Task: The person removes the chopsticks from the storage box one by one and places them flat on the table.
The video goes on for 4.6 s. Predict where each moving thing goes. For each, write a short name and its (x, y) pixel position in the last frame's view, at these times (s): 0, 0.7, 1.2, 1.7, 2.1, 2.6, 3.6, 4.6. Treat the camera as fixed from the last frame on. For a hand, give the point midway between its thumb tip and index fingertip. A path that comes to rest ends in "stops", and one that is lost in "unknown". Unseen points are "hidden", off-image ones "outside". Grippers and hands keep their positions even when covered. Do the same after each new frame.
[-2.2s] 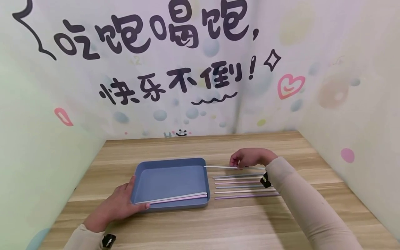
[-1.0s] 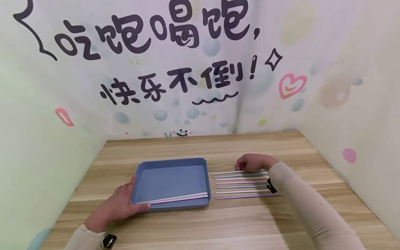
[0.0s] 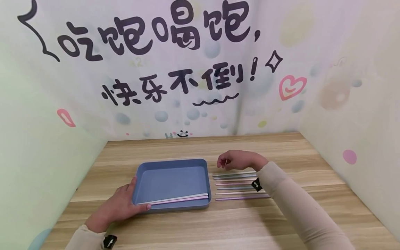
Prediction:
pale green chopstick: (173, 199) (173, 199) (173, 199) (173, 199) (173, 199) (173, 199) (172, 193) (169, 189)
right hand: (222, 168) (188, 178) (177, 183) (172, 187) (169, 192) (168, 197) (168, 193) (166, 189)

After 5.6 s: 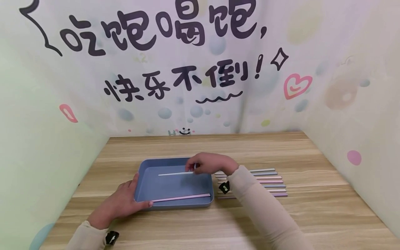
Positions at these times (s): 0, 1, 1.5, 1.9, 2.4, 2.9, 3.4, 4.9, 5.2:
pale green chopstick: (193, 173) (242, 164) (244, 166) (243, 168) (243, 165) stops
right hand: (190, 172) (239, 165) (240, 167) (239, 168) (229, 164) (197, 170) (178, 183) (168, 196) (168, 194)

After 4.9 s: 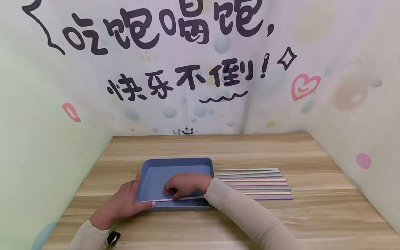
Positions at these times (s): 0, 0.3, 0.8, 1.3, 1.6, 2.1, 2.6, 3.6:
pink chopstick: (177, 199) (177, 194) (177, 194) (177, 192) (175, 190) (178, 177) (210, 166) (247, 165)
right hand: (170, 197) (170, 195) (169, 194) (169, 191) (168, 189) (170, 176) (203, 166) (239, 166)

